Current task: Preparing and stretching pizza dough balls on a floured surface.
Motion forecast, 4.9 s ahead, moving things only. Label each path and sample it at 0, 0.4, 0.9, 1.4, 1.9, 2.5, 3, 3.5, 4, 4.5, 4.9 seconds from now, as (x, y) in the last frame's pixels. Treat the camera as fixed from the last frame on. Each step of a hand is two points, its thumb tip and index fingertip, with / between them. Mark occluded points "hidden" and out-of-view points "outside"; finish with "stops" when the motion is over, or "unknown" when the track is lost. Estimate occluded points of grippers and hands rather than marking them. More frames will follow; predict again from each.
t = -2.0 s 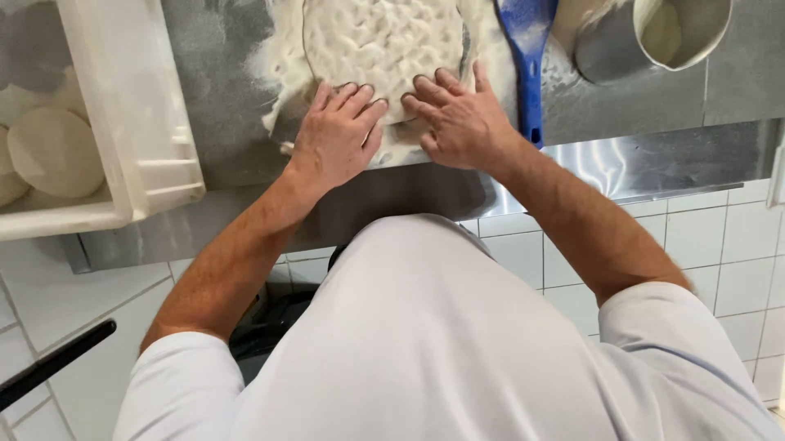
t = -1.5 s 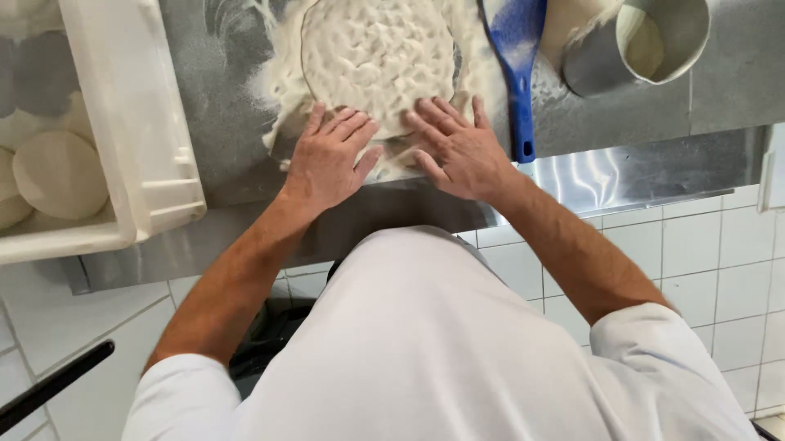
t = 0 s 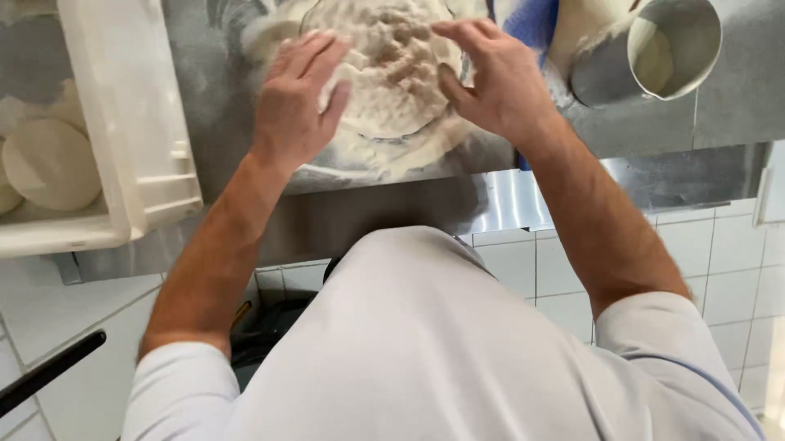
blue plastic scraper: (535, 37) (535, 37) (535, 37) (581, 72) (532, 163) (521, 41) (515, 61) (574, 14) outside outside outside
left hand: (345, 85)/(344, 49) (370, 202)/(374, 167) (490, 170)/(487, 120) (513, 90)/(519, 46) outside outside (269, 41)/(283, 32) (268, 62)/(270, 44) outside outside outside
right hand: (439, 78)/(431, 39) (482, 169)/(476, 159) (524, 130)/(545, 107) (576, 133)/(590, 119) (539, 214)/(548, 185) (530, 87)/(543, 50) (552, 111)/(558, 69) (612, 79)/(632, 26) outside outside outside

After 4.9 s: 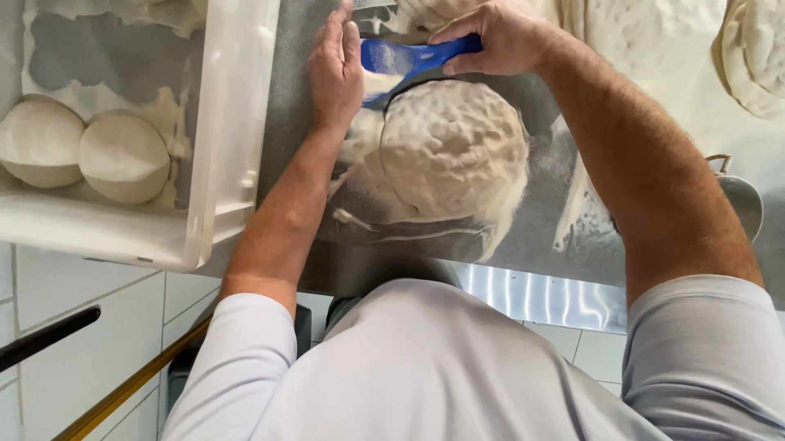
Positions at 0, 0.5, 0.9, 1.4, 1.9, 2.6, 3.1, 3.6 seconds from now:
flattened pizza dough disc: (451, 149) (451, 149) (451, 149) (477, 147) (460, 140) (466, 151) (461, 143) (470, 159)
blue plastic scraper: (411, 59) (578, 74) (626, 145) (581, 158) stops
left hand: (355, 28)/(352, 2) (392, 88)/(405, 63) (431, 159)/(432, 141) (473, 194)/(479, 159) (469, 145)/(465, 126) (442, 221)/(453, 200) (430, 181)/(439, 151) (441, 135)/(418, 114)
right hand: (451, 76)/(435, 44) (631, 123)/(649, 104) (640, 218)/(671, 193) (518, 203)/(525, 169) (490, 163)/(487, 130) (489, 234)/(481, 193) (513, 207)/(512, 167) (492, 178)/(501, 142)

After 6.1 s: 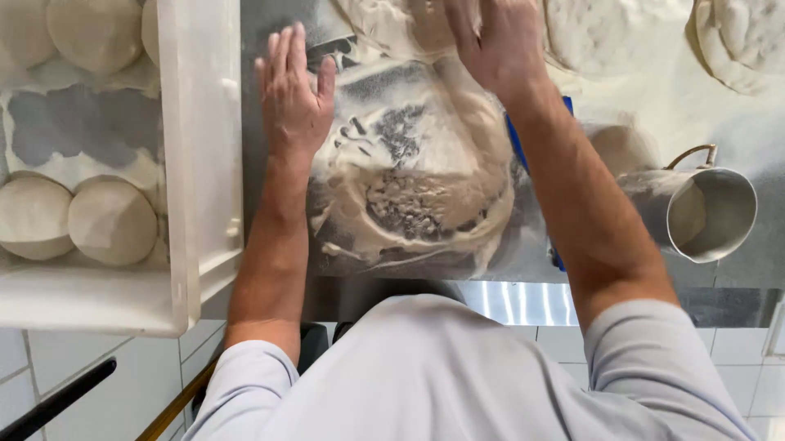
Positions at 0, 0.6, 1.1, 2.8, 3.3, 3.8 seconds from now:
left hand: (328, 62)/(296, 24) (423, 153)/(430, 119) (377, 189)/(355, 150) (336, 233)/(334, 208) (339, 236)/(338, 213) (423, 250)/(388, 173)
right hand: (451, 4)/outside (472, 155)/(486, 113) (454, 170)/(439, 136) unknown

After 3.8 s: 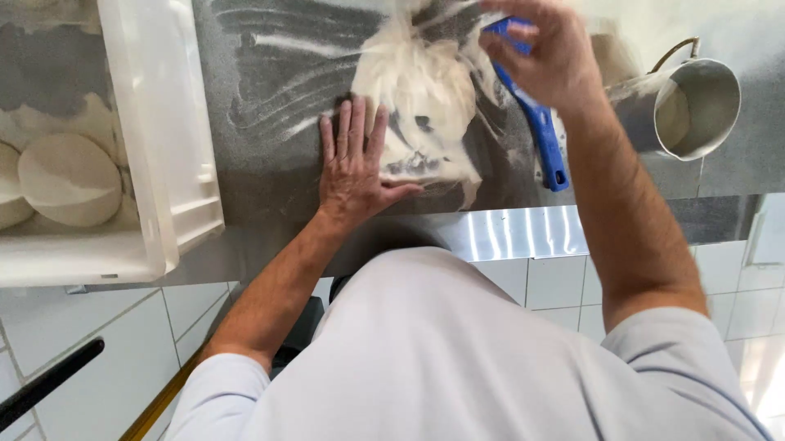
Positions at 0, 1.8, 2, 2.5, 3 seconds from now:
white plastic tray of dough balls: (74, 116) (74, 116) (74, 116) (113, 81) (183, 70)
left hand: (423, 191)/(383, 108) (368, 218)/(365, 195) (360, 232)/(357, 208) outside outside
right hand: (490, 60)/(490, 35) outside outside (144, 137)/(177, 92) (247, 161)/(236, 115)

